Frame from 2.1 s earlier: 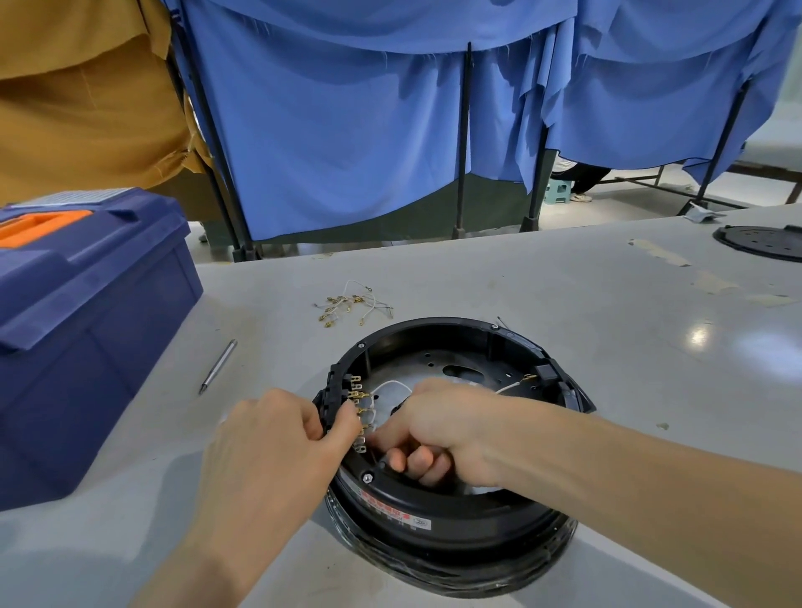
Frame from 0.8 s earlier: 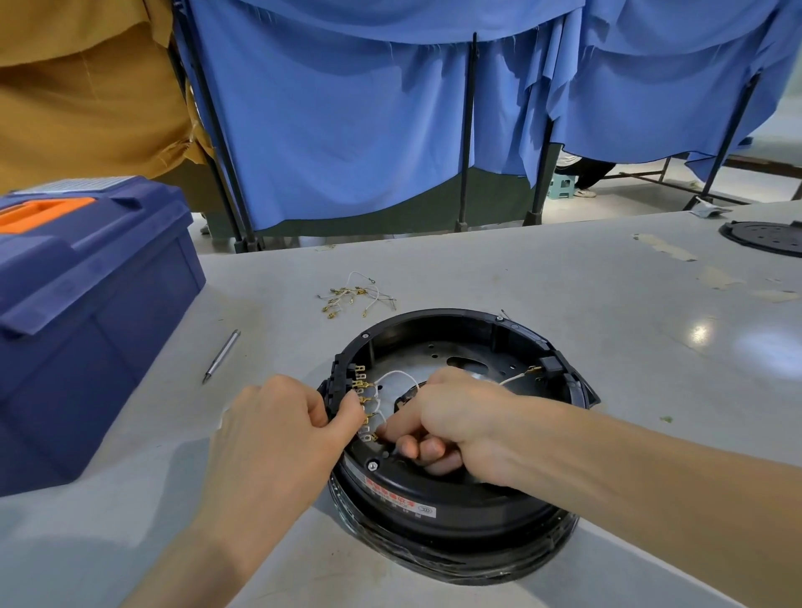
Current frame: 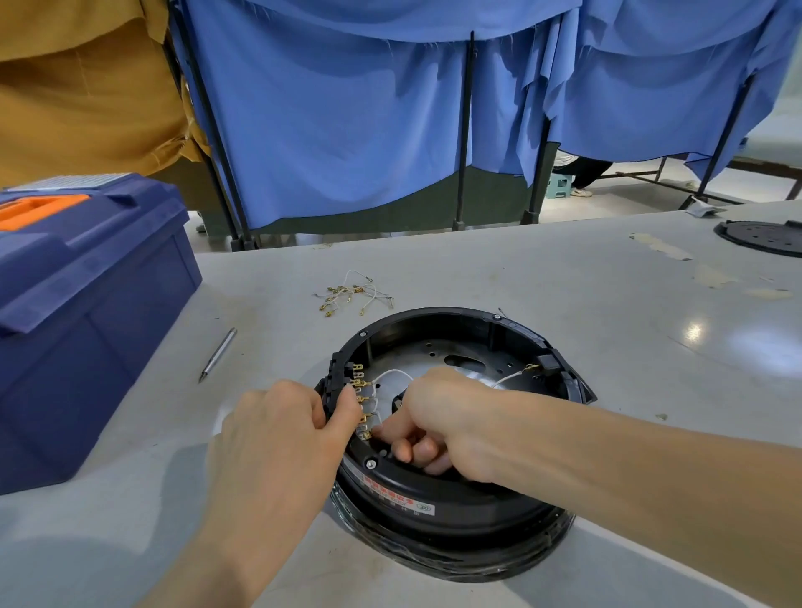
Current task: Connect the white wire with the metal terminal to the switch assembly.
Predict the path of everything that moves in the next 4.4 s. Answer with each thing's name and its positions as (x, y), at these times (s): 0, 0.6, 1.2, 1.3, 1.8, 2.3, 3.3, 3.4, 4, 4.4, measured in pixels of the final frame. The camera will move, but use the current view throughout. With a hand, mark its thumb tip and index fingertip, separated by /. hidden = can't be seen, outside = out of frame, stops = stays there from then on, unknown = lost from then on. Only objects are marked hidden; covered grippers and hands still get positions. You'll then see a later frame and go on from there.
white wire with metal terminals: (377, 415) (387, 440) (377, 415) (377, 416) (382, 422) (379, 425) (377, 425) (379, 424) (382, 430) (384, 433)
left hand: (362, 389)/(306, 457) (357, 385)/(305, 450) (359, 389)/(305, 452) (359, 389)/(305, 451) (373, 393)/(316, 473) (349, 400)/(335, 437) (319, 437)/(354, 372) (314, 437)/(350, 374) (327, 430)/(356, 371) (354, 365)/(294, 446)
right hand: (386, 438)/(384, 445) (380, 436)/(393, 434) (400, 428)/(381, 442) (396, 425)/(381, 441) (389, 442)/(389, 453) (402, 439)/(399, 460) (399, 439)/(403, 453) (399, 446)/(403, 456) (383, 416)/(371, 428) (391, 391)/(402, 411)

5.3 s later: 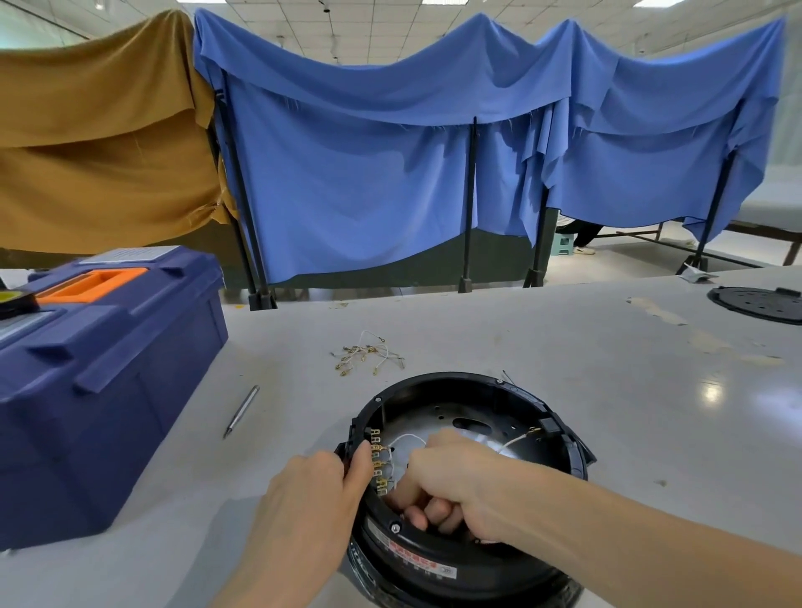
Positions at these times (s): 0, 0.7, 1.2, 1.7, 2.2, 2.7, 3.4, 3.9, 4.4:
round black cooker base: (466, 495) (465, 478) (422, 466) (413, 462) (412, 462) (411, 461) (404, 453) stops
white wire with metal terminals: (393, 483) (341, 497) stops
white wire with metal terminals: hidden hidden hidden (394, 352) (386, 354) (411, 342) (400, 333) (404, 353) (421, 376)
left hand: (369, 433)/(338, 507) (384, 422)/(314, 480) (361, 373)/(345, 382) (354, 378)/(360, 376) (352, 381)/(359, 381) (353, 379)/(360, 376) (366, 333)/(370, 331) (370, 334)/(383, 350) (365, 348)/(368, 360)
right hand: (403, 505)/(412, 512) (494, 379)/(471, 367) (470, 375)/(448, 364) (413, 348)/(399, 352) (394, 360)/(393, 358) (408, 336)/(409, 340) (398, 348)/(397, 330) (378, 350)/(377, 324) (370, 358)/(377, 353)

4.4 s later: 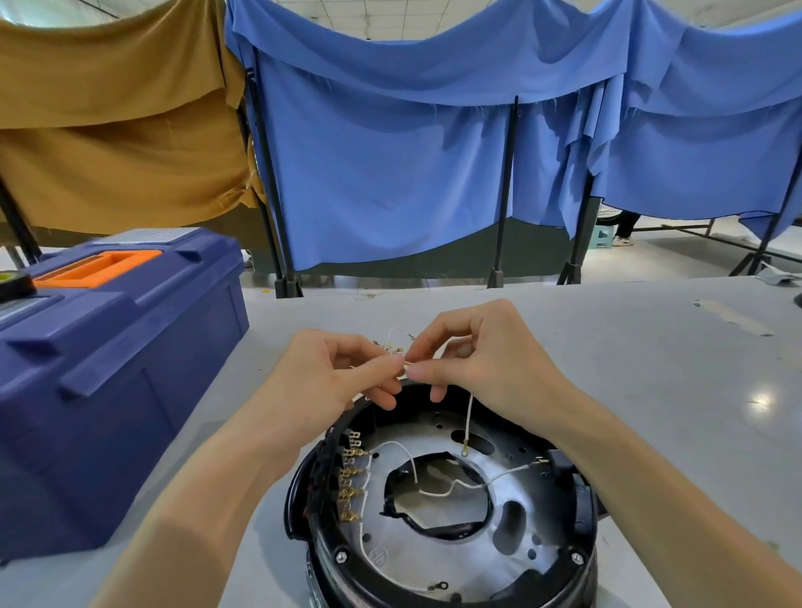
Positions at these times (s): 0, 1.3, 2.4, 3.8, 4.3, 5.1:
white wire with metal terminals: (469, 395) (416, 466) (423, 474) (422, 466) (428, 443) (428, 443)
white wire with metal terminals: hidden hidden hidden (408, 355) (408, 355) (433, 349)
left hand: (401, 356)/(403, 371) (344, 418)/(312, 449) (342, 416)/(318, 441) (350, 418)/(320, 441) (382, 387)/(382, 393) (383, 381)/(381, 391)
right hand: (406, 369)/(414, 364) (357, 435)/(362, 437) (363, 445)/(364, 448) (386, 443)/(380, 435) (458, 335)/(454, 338) (445, 356)/(437, 359)

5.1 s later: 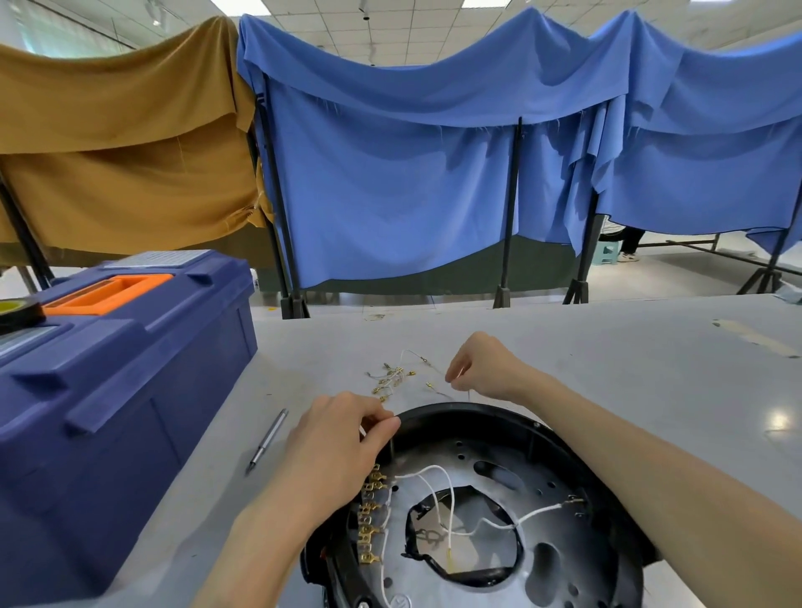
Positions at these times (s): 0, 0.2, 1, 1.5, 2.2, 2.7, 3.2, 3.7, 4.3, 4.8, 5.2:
round black cooker base: (476, 527) (476, 527) (475, 536) (475, 536) (475, 536) (475, 536) (466, 542) stops
white wire with metal terminals: (451, 376) (454, 362) (445, 386) (439, 410) (449, 424) (466, 450) (528, 500) (545, 497) (542, 499) (549, 499) (520, 509)
left hand: (399, 411)/(398, 421) (400, 412)/(398, 420) (424, 361)/(426, 346) (419, 353)/(422, 361) (427, 370)/(430, 376) (488, 412)/(487, 427) (536, 488)/(539, 497) (552, 493)/(555, 500) (553, 494)/(556, 501) (550, 489)/(556, 502) (545, 496)/(548, 509)
right hand: (461, 381)/(452, 384) (459, 369)/(451, 357) (448, 400)/(439, 379) (439, 422)/(436, 405) (426, 412)/(438, 397) (493, 409)/(485, 394) (491, 417)/(470, 406) (495, 407)/(472, 407) (495, 405)/(472, 406) (493, 406)/(472, 407) (494, 408)/(473, 414)

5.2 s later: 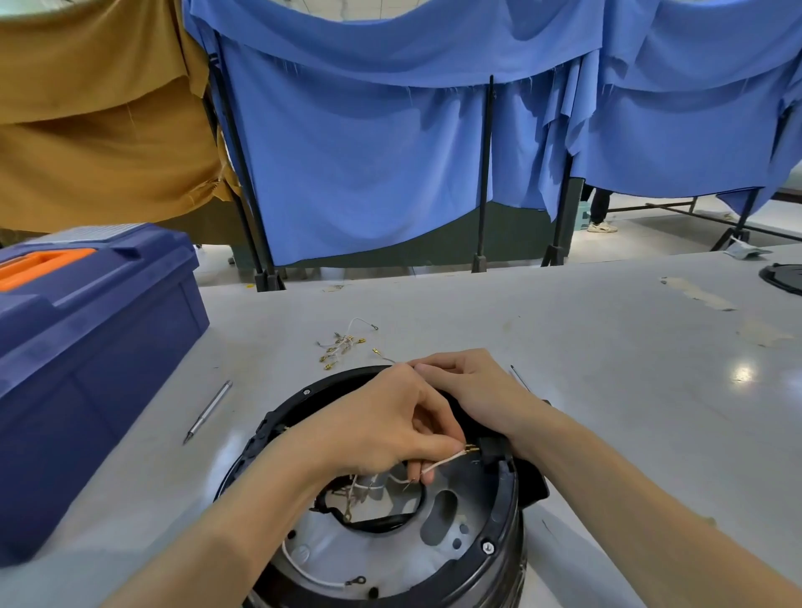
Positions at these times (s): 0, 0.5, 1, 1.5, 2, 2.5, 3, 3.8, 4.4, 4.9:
round black cooker base: (376, 493) (381, 491) (377, 493) (379, 494) (378, 495) (382, 492) (381, 486) (385, 477) (370, 484) (370, 484)
white wire with metal terminals: (420, 459) (396, 455) (395, 452) (397, 455) (401, 461) (401, 452) stops
short white wire with metal terminals: (387, 359) (387, 359) (387, 359) (387, 359) (387, 359) (387, 359) (387, 359) (381, 356) (360, 315) (325, 330)
left hand: (451, 446)/(453, 458) (458, 446)/(449, 465) (440, 451)/(451, 460) (442, 447)/(453, 468) (439, 445)/(460, 462) (428, 396)/(429, 411) (334, 374)/(342, 373) (333, 372)/(346, 371) (349, 331)/(350, 310) (351, 333)/(341, 315)
right hand: (418, 368)/(399, 375) (419, 368)/(399, 371) (416, 370)/(396, 374) (416, 369)/(397, 374) (417, 369)/(401, 379) (415, 367)/(393, 374) (412, 363)/(396, 378) (386, 350)/(387, 359) (376, 315)/(367, 300) (351, 330)/(338, 318)

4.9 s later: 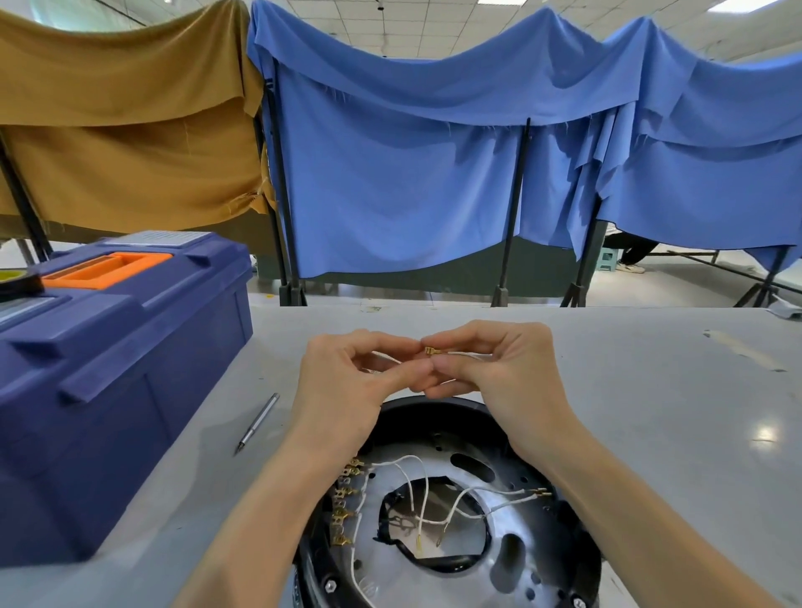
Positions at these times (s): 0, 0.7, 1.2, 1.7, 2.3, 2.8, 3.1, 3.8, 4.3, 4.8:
round black cooker base: (446, 516) (446, 516) (446, 516) (446, 516) (446, 516) (444, 536) stops
short white wire with metal terminals: (411, 357) (429, 359) (444, 357) (447, 390) (530, 528) (533, 518) (534, 517) (535, 511) stops
left hand: (435, 362)/(427, 344) (401, 341)/(399, 340) (434, 353)/(446, 352) (447, 390)/(448, 392) (527, 520)/(527, 537) (542, 515)/(529, 522) (535, 538)/(525, 539) (548, 496)/(534, 496) (549, 486)/(538, 483) (521, 521)/(515, 531)
right hand: (431, 359)/(423, 346) (424, 376)/(432, 378) (443, 364)/(445, 369) (446, 391)/(453, 401) (445, 383)/(434, 386) (443, 393)/(431, 393) stops

